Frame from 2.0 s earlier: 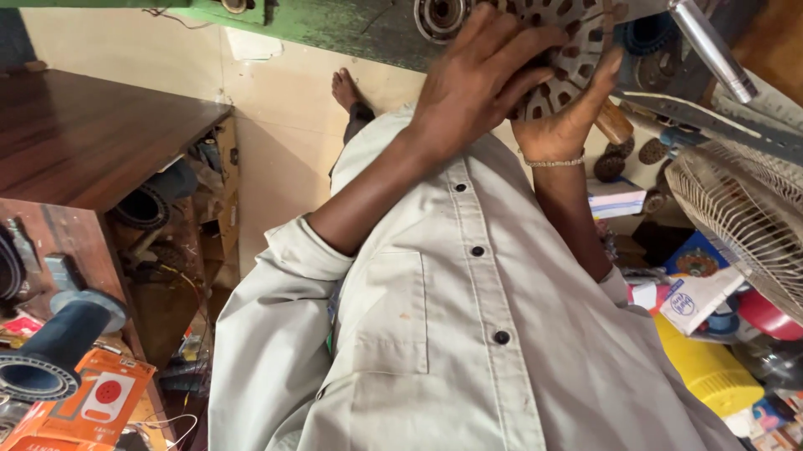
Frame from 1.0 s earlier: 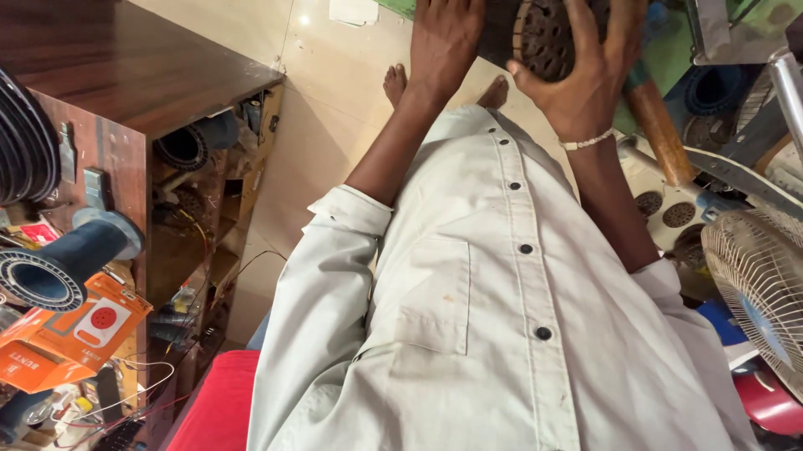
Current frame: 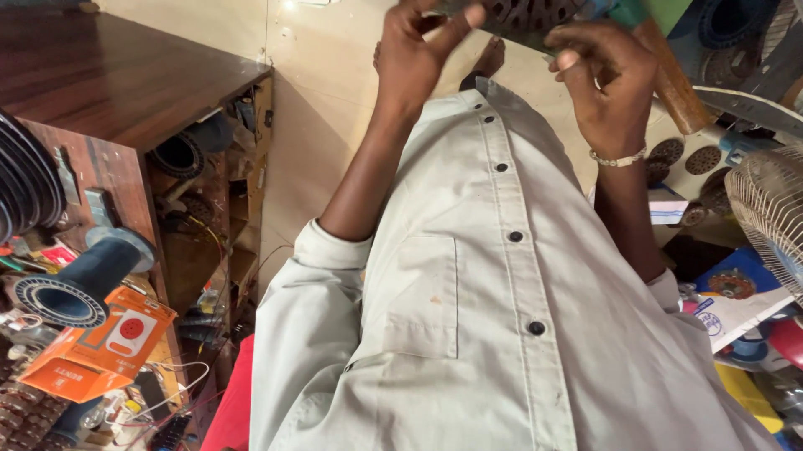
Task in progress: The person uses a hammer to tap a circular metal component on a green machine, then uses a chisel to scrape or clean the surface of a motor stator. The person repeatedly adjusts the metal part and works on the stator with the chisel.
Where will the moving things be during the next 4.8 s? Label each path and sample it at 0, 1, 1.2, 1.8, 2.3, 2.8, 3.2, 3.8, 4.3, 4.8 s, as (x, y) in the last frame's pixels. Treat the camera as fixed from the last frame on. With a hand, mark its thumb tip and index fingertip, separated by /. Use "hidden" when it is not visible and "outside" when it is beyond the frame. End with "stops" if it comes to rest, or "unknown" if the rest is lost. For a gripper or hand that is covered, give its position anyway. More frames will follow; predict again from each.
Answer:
round slotted metal motor stator: (533, 8) (493, 8) (491, 7) outside (451, 6) outside (488, 12) (501, 10) (489, 11) (495, 9)
thin metal chisel blade: (542, 54) (575, 39) (558, 33) outside (408, 7) hidden hidden hidden outside outside
left hand: (476, 15)/(474, 7) (445, 16)/(452, 24) (441, 15)/(450, 14) (439, 10)/(448, 13) (438, 5)/outside (450, 5)/(447, 7) (445, 19)/(442, 25) (452, 22)/(437, 8) (458, 21)/outside (470, 19)/outside
right hand: (557, 48)/(557, 32) (593, 43)/(604, 27) (575, 25)/(593, 9) outside outside outside outside outside outside outside

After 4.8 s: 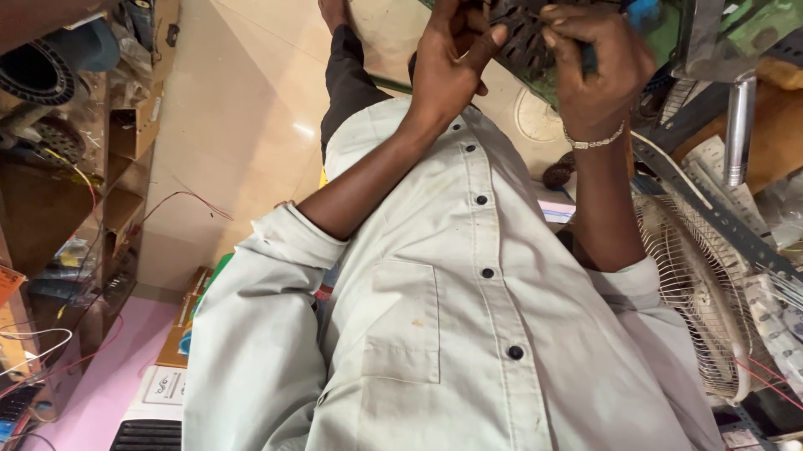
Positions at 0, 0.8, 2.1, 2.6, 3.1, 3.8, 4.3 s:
round slotted metal motor stator: (527, 28) (535, 15) (551, 5) (555, 13) (566, 19) (583, 28) (578, 23)
blue-headed hammer with wooden handle: (642, 18) (642, 18) (642, 18) (642, 18) (642, 18) (642, 18) (659, 99)
thin metal chisel blade: (540, 16) (547, 9) (551, 8) (555, 10) (569, 9) hidden hidden
left hand: (502, 31)/outside (515, 23)/outside (529, 22)/outside outside unknown
right hand: (552, 17)/(565, 24) (565, 14)/(576, 20) (570, 16)/(576, 14) (581, 22)/(584, 10) (589, 27)/(598, 6) (605, 41)/(645, 3) (597, 71)/(653, 36)

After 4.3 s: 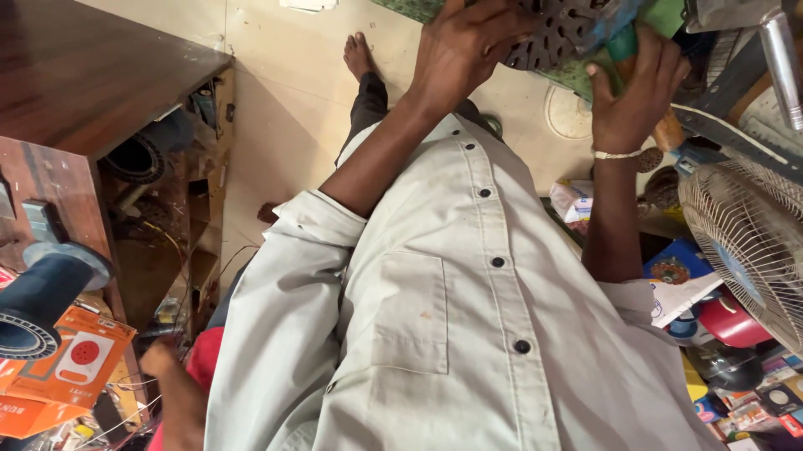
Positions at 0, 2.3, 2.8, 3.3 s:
round slotted metal motor stator: (552, 28) (517, 54) hidden hidden
blue-headed hammer with wooden handle: (637, 78) (584, 112) (583, 104) (603, 105)
left hand: (516, 37)/(531, 19) (508, 38)/(497, 35) unknown
right hand: (593, 70)/(640, 27) (582, 113)/(586, 99) (582, 108)/(590, 81) (613, 100)/(598, 92)

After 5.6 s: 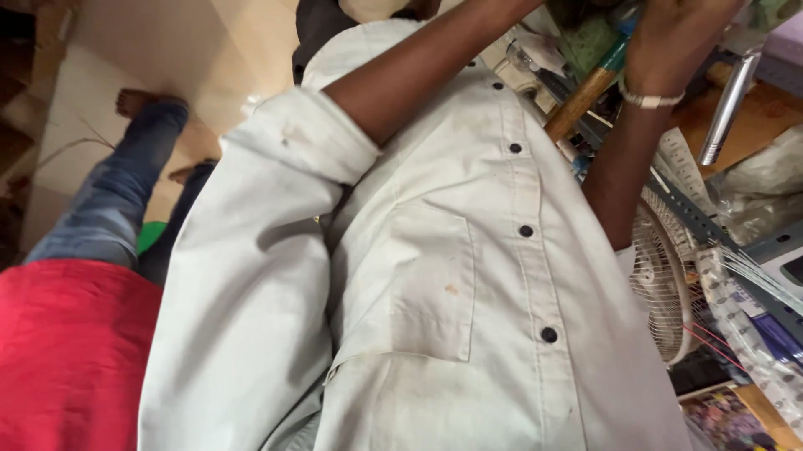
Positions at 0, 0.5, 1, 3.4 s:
round slotted metal motor stator: hidden (607, 5) outside (648, 0)
left hand: outside/(519, 5) outside outside outside
right hand: outside (748, 27)/(759, 5) (736, 54)/(764, 34) (675, 71)/(707, 63)

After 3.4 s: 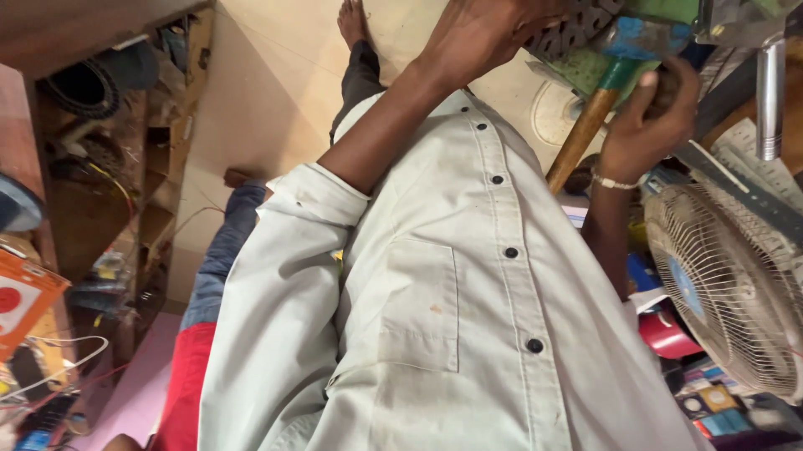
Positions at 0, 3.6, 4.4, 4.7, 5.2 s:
blue-headed hammer with wooden handle: (598, 105) (617, 98) (661, 153) (760, 163) (760, 163)
right hand: (643, 65)/(672, 49) (625, 96)/(633, 80) (645, 112)/(622, 109) (660, 84)/(664, 76) (593, 17)/(608, 17)

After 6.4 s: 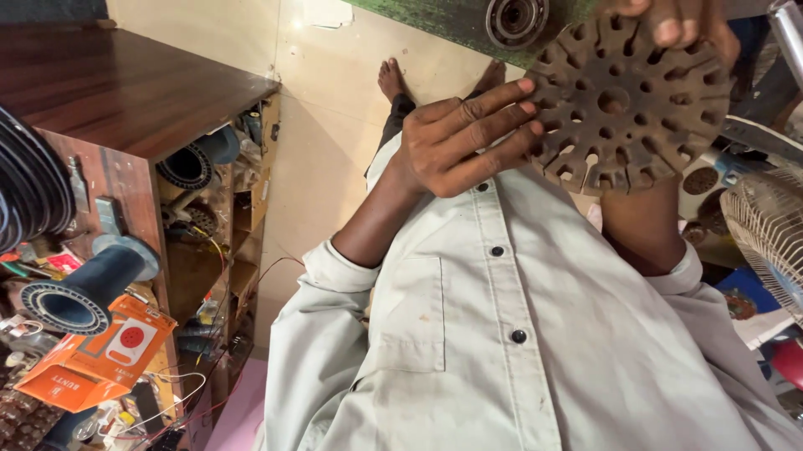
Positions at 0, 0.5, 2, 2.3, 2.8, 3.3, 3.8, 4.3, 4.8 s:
round slotted metal motor stator: (627, 103) (602, 115) (430, 70) (431, 54) (432, 38) (441, 40) (452, 43) (447, 42) (442, 41)
blue-headed hammer with wooden handle: (519, 112) (519, 112) (519, 112) (519, 112) (556, 127) (519, 142) (324, 206) (288, 180) (377, 152)
left hand: (527, 128)/(533, 125) (478, 150)/(498, 57) (414, 85)/(399, 56) (419, 62)/(401, 36) (431, 48)/(420, 28) (442, 58)/(423, 29) (443, 50)/(438, 36) (441, 51)/(443, 37) (431, 43)/(419, 42)
right hand: (638, 80)/(633, 69) (637, 30)/(635, 16) (600, 5)/outside (617, 94)/(642, 47) (579, 111)/(648, 42) (587, 108)/(646, 47) (539, 98)/(546, 76) (569, 46)/(559, 51) (618, 62)/(590, 72)

